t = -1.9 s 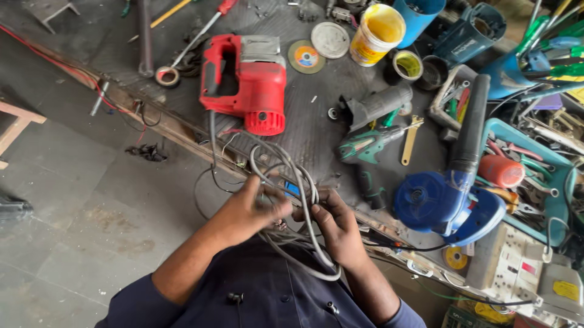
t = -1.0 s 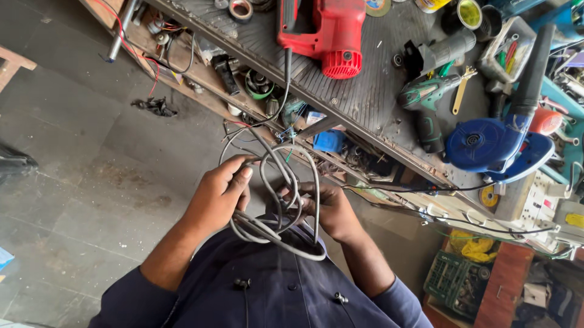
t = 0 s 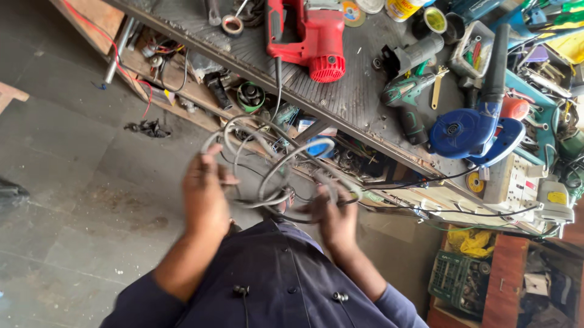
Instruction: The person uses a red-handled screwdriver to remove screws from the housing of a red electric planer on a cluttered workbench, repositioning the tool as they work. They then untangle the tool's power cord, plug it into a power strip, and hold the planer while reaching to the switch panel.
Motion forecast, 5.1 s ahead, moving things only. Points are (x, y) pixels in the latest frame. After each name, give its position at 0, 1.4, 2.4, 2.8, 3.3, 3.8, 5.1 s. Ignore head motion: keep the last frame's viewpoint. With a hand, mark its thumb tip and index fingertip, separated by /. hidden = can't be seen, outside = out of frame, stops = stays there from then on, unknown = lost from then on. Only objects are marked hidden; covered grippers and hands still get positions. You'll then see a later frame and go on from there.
red electric planer: (312, 35) (312, 35) (312, 35) (312, 35) (312, 35) (312, 35) (323, 49)
gray power cord: (269, 173) (306, 197) (379, 233) (369, 192) (351, 162) (359, 177) (386, 190)
right hand: (320, 191)/(323, 176) (470, 250)/(472, 240) (367, 255)/(366, 239) (439, 196)/(425, 179) (413, 186)/(408, 185) (470, 193)/(469, 192) (530, 179)/(529, 183)

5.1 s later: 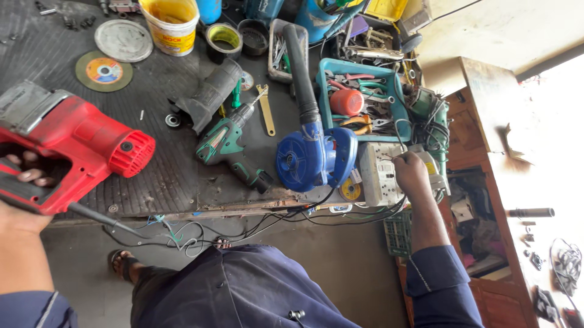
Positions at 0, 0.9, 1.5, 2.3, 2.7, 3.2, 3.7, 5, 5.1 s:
red electric planer: (66, 144) (65, 148) (60, 148) (90, 170) (147, 212) (155, 221) (155, 218) (160, 222) (160, 223)
gray power cord: (278, 221) (265, 225) (257, 225) (273, 220) (290, 221) (293, 220) stops
left hand: outside/(6, 135) outside/(2, 146) outside/(2, 142) (48, 190)/(55, 180) (137, 253)/(127, 230) (169, 279)/(138, 244) (162, 265)/(151, 246) (166, 266)/(155, 249) (167, 265)/(147, 247)
right hand: (395, 155)/(398, 156) (390, 151)/(394, 154) (385, 153)/(391, 151) (381, 150)/(387, 153) (383, 152)/(385, 159) (383, 152)/(386, 157) stops

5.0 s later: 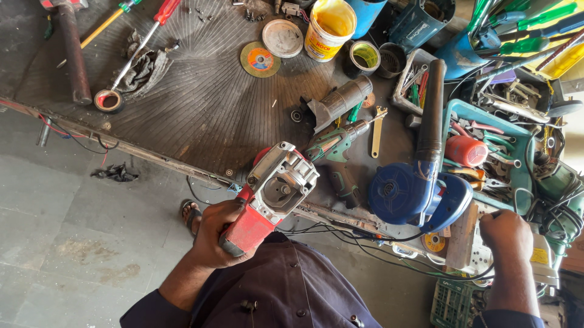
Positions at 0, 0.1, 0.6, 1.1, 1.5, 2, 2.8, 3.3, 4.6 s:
red electric planer: (266, 200) (267, 201) (241, 193) (236, 188) (235, 188) (235, 183) (228, 175) (230, 178) (226, 186)
gray power cord: (360, 246) (360, 247) (378, 249) (382, 257) (385, 253) (369, 251) (357, 256) (343, 249) (353, 239)
left hand: (257, 239)/(256, 221) (259, 239)/(252, 218) (243, 228)/(239, 216) (241, 222)/(239, 215) (238, 222)/(235, 210) (235, 218)/(227, 203) (175, 174)/(194, 180) (180, 178)/(193, 182) (168, 192)/(191, 194)
right hand: (485, 212)/(486, 218) (485, 212)/(487, 218) (520, 264)/(526, 269) (499, 278)/(507, 282) (490, 272)/(495, 276) (486, 260)/(487, 260) (478, 252)/(486, 256) (475, 249)/(485, 253) (481, 252)/(489, 257)

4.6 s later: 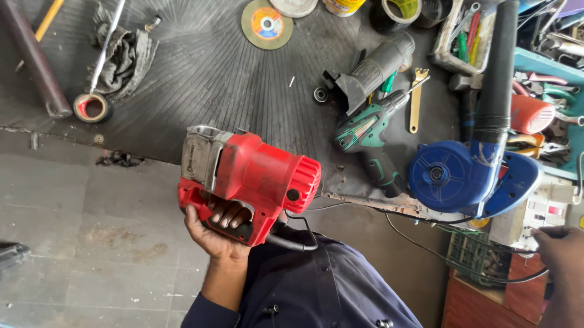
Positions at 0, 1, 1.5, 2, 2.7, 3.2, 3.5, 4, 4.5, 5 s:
red electric planer: (245, 182) (237, 170) (240, 170) (242, 171) (256, 171) (251, 172) (249, 170) (245, 162) stops
gray power cord: (391, 223) (402, 221) (411, 229) (439, 239) (439, 239) (439, 239) (439, 239) (439, 239) (443, 235) (434, 238)
left hand: (182, 198)/(208, 198) (190, 189)/(215, 199) (192, 184)/(216, 193) (196, 211)/(212, 181) (227, 204)/(236, 187) (223, 203)/(230, 187) (239, 198)/(238, 185) (243, 194)/(237, 187) (246, 194)/(241, 185) (239, 196)/(235, 187)
right hand: (524, 217)/(532, 221) (531, 233)/(540, 232) (521, 232)/(524, 230) (472, 237)/(493, 232) (301, 190)/(317, 138) (305, 195)/(315, 137) (316, 198)/(333, 155) (512, 249)/(530, 258) (524, 236)/(527, 234) (533, 241)/(534, 237)

